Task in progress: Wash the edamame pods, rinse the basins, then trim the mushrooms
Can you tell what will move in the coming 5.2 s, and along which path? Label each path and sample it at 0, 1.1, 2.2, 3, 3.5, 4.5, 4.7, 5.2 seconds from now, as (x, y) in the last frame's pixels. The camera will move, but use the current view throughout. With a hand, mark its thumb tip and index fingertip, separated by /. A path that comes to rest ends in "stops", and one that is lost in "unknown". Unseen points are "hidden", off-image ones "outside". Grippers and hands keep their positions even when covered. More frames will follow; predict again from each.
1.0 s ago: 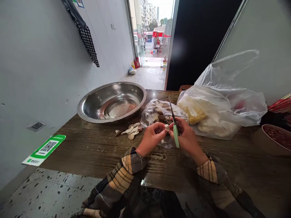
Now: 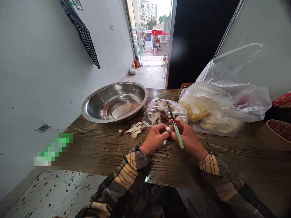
green-handled scissors: (174, 124) (178, 122) (175, 124) (186, 115) (193, 125) (183, 149) (182, 148) (180, 147)
small white-stemmed oyster mushroom: (168, 129) (170, 129) (166, 128) (137, 125) hidden hidden hidden hidden
long-stemmed oyster mushroom: hidden hidden hidden hidden hidden (159, 128) (158, 129) (162, 136)
left hand: (169, 134)/(170, 134) (172, 130)/(170, 132) (171, 131)/(170, 130) (136, 129)/(138, 122) (159, 131)/(161, 124) (159, 131)/(155, 125) (158, 132)/(157, 127) (163, 139)/(163, 134)
right hand: (169, 134)/(169, 123) (172, 130)/(172, 122) (171, 133)/(170, 123) (181, 121)/(181, 115) (189, 131)/(190, 123) (182, 159)/(182, 144) (181, 158)/(180, 143) (176, 155)/(178, 140)

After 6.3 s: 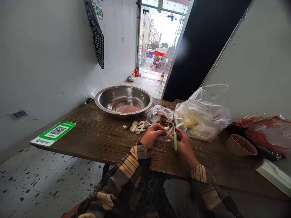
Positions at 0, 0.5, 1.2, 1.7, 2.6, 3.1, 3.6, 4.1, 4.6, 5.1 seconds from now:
green-handled scissors: (175, 131) (169, 128) (169, 125) (173, 121) (177, 131) (183, 145) (181, 146) (182, 147) (185, 138) (174, 124)
right hand: (169, 136)/(172, 129) (167, 133)/(168, 125) (165, 132)/(166, 124) (168, 128)/(170, 121) (174, 139)/(174, 128) (182, 153)/(180, 140) (181, 154)/(178, 141) (181, 154)/(178, 144) (182, 144)/(182, 135) (168, 129)/(171, 122)

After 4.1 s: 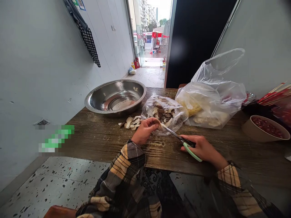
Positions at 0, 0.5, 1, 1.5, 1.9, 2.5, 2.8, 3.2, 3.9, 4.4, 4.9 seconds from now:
green-handled scissors: (182, 140) (185, 129) (170, 116) (166, 121) (164, 121) (174, 117) (174, 117) (175, 117) (182, 113) (179, 113) (176, 120)
long-stemmed oyster mushroom: (161, 124) (160, 121) (161, 123) (162, 125) (161, 125) (158, 122) (160, 122) (155, 124) (129, 123) (128, 127) (128, 123)
left hand: (161, 125)/(160, 124) (158, 123)/(156, 120) (161, 125)/(160, 122) (164, 126)/(165, 125) (161, 127)/(164, 128) (158, 124)/(160, 125) (161, 122)/(162, 123) (158, 129)/(158, 123) (134, 126)/(131, 116) (132, 131)/(129, 122) (159, 127)/(162, 125)
right hand: (181, 148)/(178, 137) (182, 137)/(181, 127) (163, 123)/(167, 113) (164, 126)/(164, 117) (163, 126)/(164, 118) (168, 123)/(174, 115) (167, 123)/(172, 115) (168, 123)/(174, 115) (176, 117)/(180, 112) (173, 119)/(177, 111) (176, 124)/(177, 116)

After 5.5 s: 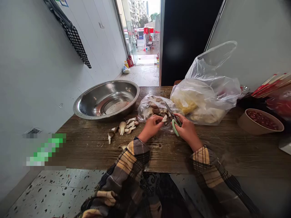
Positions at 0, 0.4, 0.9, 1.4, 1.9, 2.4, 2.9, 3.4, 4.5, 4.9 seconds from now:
green-handled scissors: (174, 117) (173, 120) (175, 128) (175, 130) (176, 122) (176, 121) (175, 122) (176, 128) (173, 127) (173, 129)
small white mushroom piece: (164, 119) (156, 118) (158, 120) (158, 122) (150, 117) hidden hidden hidden hidden hidden
brown-capped oyster mushroom: hidden hidden hidden hidden hidden (153, 107) (146, 114) (142, 118) (154, 120) (155, 121)
left hand: (164, 122)/(166, 122) (157, 120)/(159, 119) (159, 122)/(161, 121) (160, 124)/(161, 122) (154, 117)/(154, 115) (156, 114)/(156, 108) (152, 113)/(150, 114) (150, 117)/(147, 117) (155, 121)/(154, 120) (157, 122)/(156, 122)
right hand: (173, 122)/(173, 114) (170, 127)/(171, 117) (173, 136)/(170, 125) (173, 136)/(171, 128) (173, 128)/(173, 121) (173, 126)/(172, 119) (173, 128)/(172, 120) (173, 135)/(171, 124) (171, 135)/(170, 124) (170, 137)/(168, 126)

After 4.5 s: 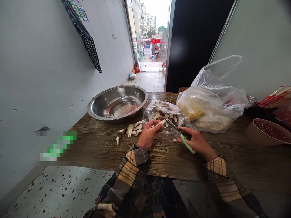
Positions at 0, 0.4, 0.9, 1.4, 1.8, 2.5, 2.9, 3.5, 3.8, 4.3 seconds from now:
green-handled scissors: (180, 132) (179, 133) (179, 133) (180, 136) (184, 124) (173, 121) (170, 121) stops
left hand: (163, 124)/(162, 124) (166, 125)/(164, 125) (165, 125)/(164, 125) (165, 126)/(163, 125) (166, 132)/(167, 125) (167, 128)/(166, 127) (167, 131)/(167, 130) (166, 131)/(166, 131) (166, 132)/(166, 132) (167, 133)/(167, 133)
right hand: (177, 139)/(176, 129) (176, 141)/(175, 130) (177, 140)/(175, 130) (178, 142)/(176, 133) (180, 131)/(180, 122) (167, 129)/(169, 119) (166, 131)/(167, 120) (166, 132)/(166, 121) stops

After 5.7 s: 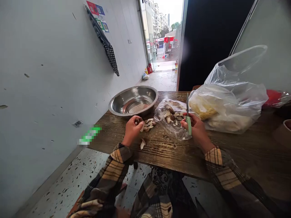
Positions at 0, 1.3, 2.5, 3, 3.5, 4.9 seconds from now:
slender oyster mushroom: hidden (168, 115) (165, 116) (156, 119) (155, 120) hidden
left hand: (144, 123)/(143, 121) (168, 119)/(171, 116) (163, 116)/(164, 121) (156, 119)/(155, 120) (161, 124)/(161, 122) (179, 125)/(178, 124)

